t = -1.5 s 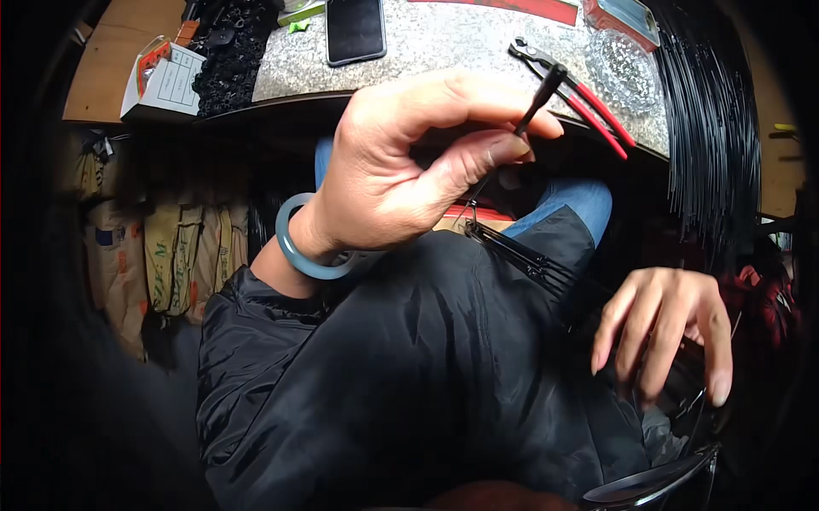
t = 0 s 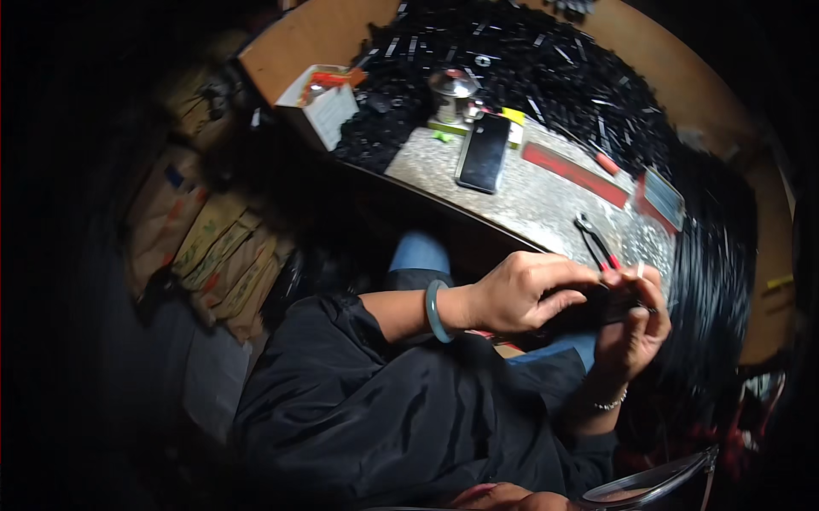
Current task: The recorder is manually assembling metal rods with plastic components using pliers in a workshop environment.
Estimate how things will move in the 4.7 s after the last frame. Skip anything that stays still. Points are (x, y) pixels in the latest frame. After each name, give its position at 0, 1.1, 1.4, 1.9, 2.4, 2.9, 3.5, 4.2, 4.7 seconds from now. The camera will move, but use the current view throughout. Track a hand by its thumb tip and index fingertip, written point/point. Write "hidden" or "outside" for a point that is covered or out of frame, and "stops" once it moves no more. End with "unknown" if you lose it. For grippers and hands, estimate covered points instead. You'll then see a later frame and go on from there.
bundle of black metal umbrella ribs: (601, 310) (600, 294) (615, 301) (595, 299) (595, 301) (605, 304) (603, 304) (607, 305) (592, 301)
black plastic ring hub: hidden (552, 142) (664, 220) (649, 247) (650, 256) (646, 263) (630, 264) (636, 257) (618, 253)
left hand: (569, 286)/(582, 268) (546, 151)/(556, 129) (657, 219)/(673, 203) (640, 240)/(657, 229) (642, 242)/(658, 235) (638, 258)/(651, 245) (624, 281)/(641, 259) (632, 275)/(653, 201) (620, 271)/(636, 246)
right hand: (636, 318)/(632, 276) (609, 281)/(605, 265) (628, 295)/(610, 269) (606, 292)/(604, 254) (603, 292)/(603, 261) (602, 288)/(601, 265) (607, 289)/(604, 264) (613, 286)/(607, 275) (595, 290)/(601, 281)

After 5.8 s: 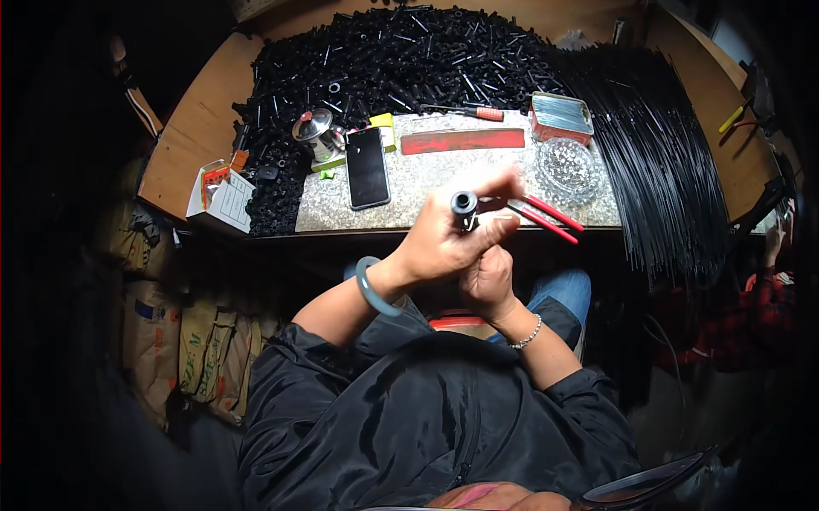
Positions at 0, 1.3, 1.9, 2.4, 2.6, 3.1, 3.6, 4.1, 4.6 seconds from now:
bundle of black metal umbrella ribs: (466, 230) (432, 241) (427, 224) (430, 247) (436, 253) (443, 253) (448, 251) (454, 255) (443, 241)
black plastic ring hub: (463, 202) (431, 219) (427, 201) (432, 227) (438, 235) (443, 235) (450, 233) (455, 237) (443, 222)
red-handled pliers: (531, 210) (546, 220) (507, 236) (494, 286) (503, 282) (502, 287) (504, 272) (507, 279) (564, 157)
left hand: (505, 213)/(511, 186) (458, 203)/(470, 191) (448, 189)/(461, 179) (459, 212)/(478, 199) (463, 219)/(481, 205) (471, 226)/(484, 208) (471, 221)/(485, 207) (473, 226)/(490, 207) (476, 213)/(489, 201)
right hand: (460, 242)/(463, 222) (549, 265)/(552, 255) (542, 266)/(551, 255) (517, 349)/(511, 300) (528, 330)/(510, 297) (522, 335)/(510, 285) (527, 310)/(508, 265) (517, 299)/(524, 324) (582, 178)/(587, 171)

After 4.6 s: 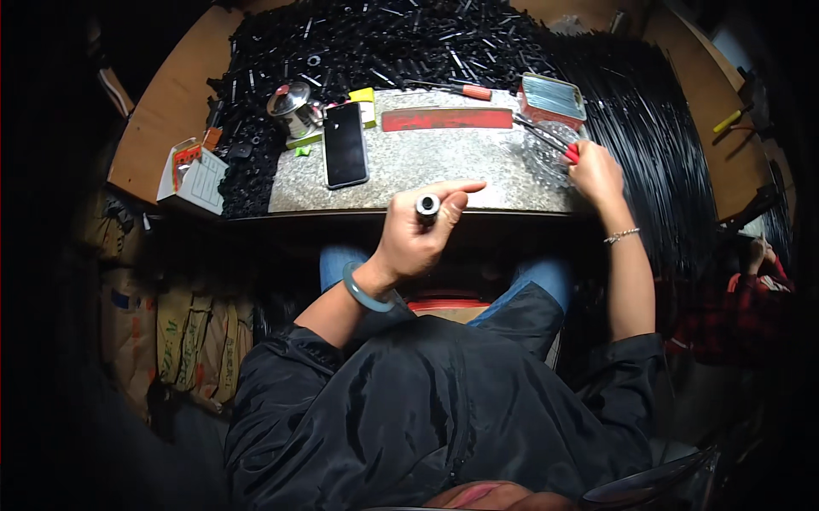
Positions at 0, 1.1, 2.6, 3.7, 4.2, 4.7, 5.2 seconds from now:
bundle of black metal umbrella ribs: (426, 225) (450, 238) (415, 226) (408, 218) (405, 203) (477, 203) hidden
black plastic ring hub: (427, 204) (452, 218) (401, 196) (406, 189) (412, 155) hidden hidden
red-handled pliers: (554, 141) (504, 294) (503, 203) (488, 236) (503, 200) (502, 182) (512, 171)
left hand: (463, 195)/(478, 183) (485, 213)/(496, 199) (442, 181)/(460, 171) (442, 176)/(463, 173) (447, 156)/(465, 146) (448, 263)/(443, 251) (251, 344)/(231, 342)
right hand: (572, 164)/(577, 157) (485, 230)/(497, 218) (508, 240)/(484, 204) (506, 271)/(513, 269) (522, 230)/(519, 199) (516, 197)/(523, 176) (529, 187)/(533, 167)

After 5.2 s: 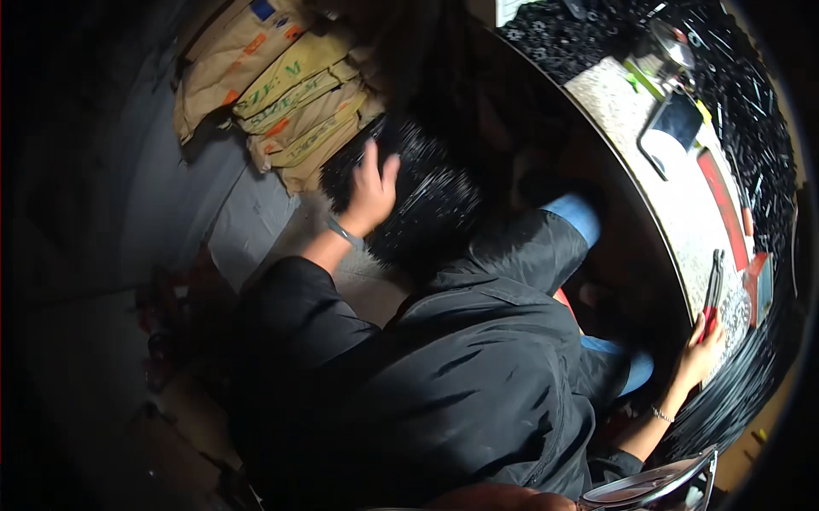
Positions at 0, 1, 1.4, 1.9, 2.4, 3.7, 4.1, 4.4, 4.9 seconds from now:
bundle of black metal umbrella ribs: hidden hidden hidden (766, 399) hidden (776, 296) stops
left hand: (395, 164)/(374, 142) (585, 251)/(583, 250) (589, 270)/(588, 269) (602, 286)/(602, 283) (727, 359)/(777, 333) unknown
right hand: (704, 315)/(718, 308) (730, 377)/(733, 387) (742, 361)/(745, 362) (758, 409)/(750, 415) unknown

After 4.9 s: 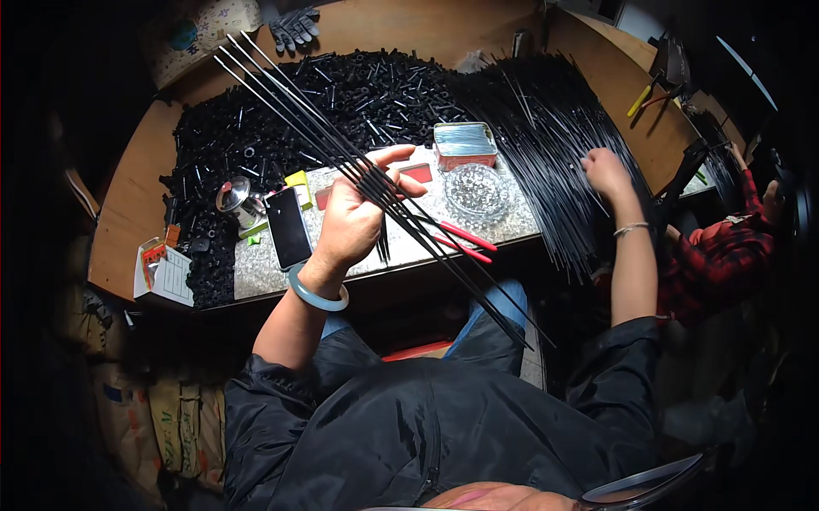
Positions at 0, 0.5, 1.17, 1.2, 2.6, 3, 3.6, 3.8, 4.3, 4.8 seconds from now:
bundle of black metal umbrella ribs: (381, 193) (385, 184) (390, 173) (388, 172) (373, 220) (373, 248) (388, 264) stops
pair of thin black metal ribs: (578, 160) (615, 141) (643, 95) (626, 90) hidden hidden hidden hidden hidden hidden
short silver wire: hidden hidden hidden hidden hidden hidden hidden hidden (416, 144) (382, 176)
right hand: (586, 153)/(588, 157) (631, 146)/(638, 157) (684, 132)/(686, 143) (672, 130)/(674, 142) (426, 292)/(421, 290) (415, 296)/(414, 291) (467, 143)/(470, 137) (465, 146)/(467, 140) (424, 143)/(424, 139) (387, 169)/(390, 166)

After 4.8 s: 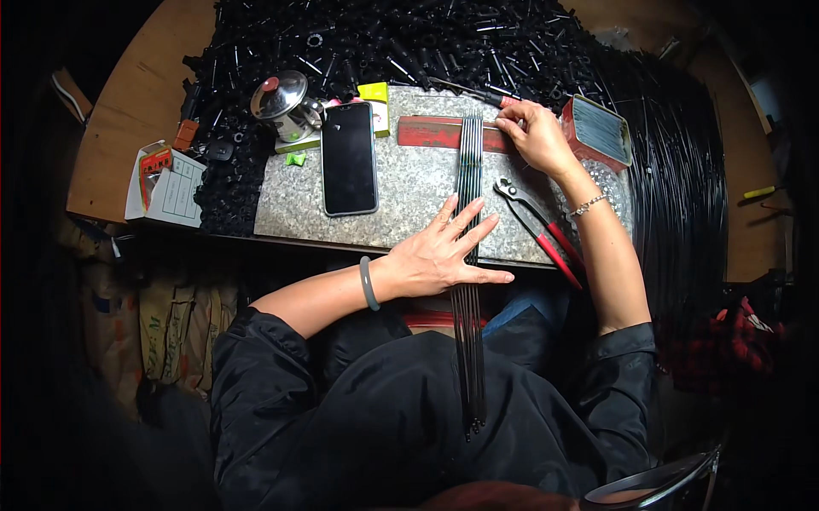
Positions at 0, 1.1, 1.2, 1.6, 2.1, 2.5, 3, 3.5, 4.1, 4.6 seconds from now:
short silver wire: (490, 125) (476, 121) (475, 120) (471, 119) (470, 116) (471, 117) (468, 117) (473, 115) hidden hidden
left hand: (467, 261)/(516, 275) (470, 264)/(517, 276) (470, 266)/(516, 275) (473, 271)/(515, 271) (473, 274)/(516, 268) (471, 273)/(518, 263) (469, 273)/(518, 258) (466, 271)/(516, 252) (469, 271)/(516, 269) (470, 268)/(515, 271)
right hand: (501, 120)/(504, 117) (493, 120)/(493, 115) (492, 119)/(491, 114) (491, 118)/(488, 112) (491, 117)/(486, 111) (492, 119)/(482, 106) (499, 120)/(474, 112) (498, 120)/(473, 109) (587, 118)/(594, 117) (600, 109)/(602, 105)

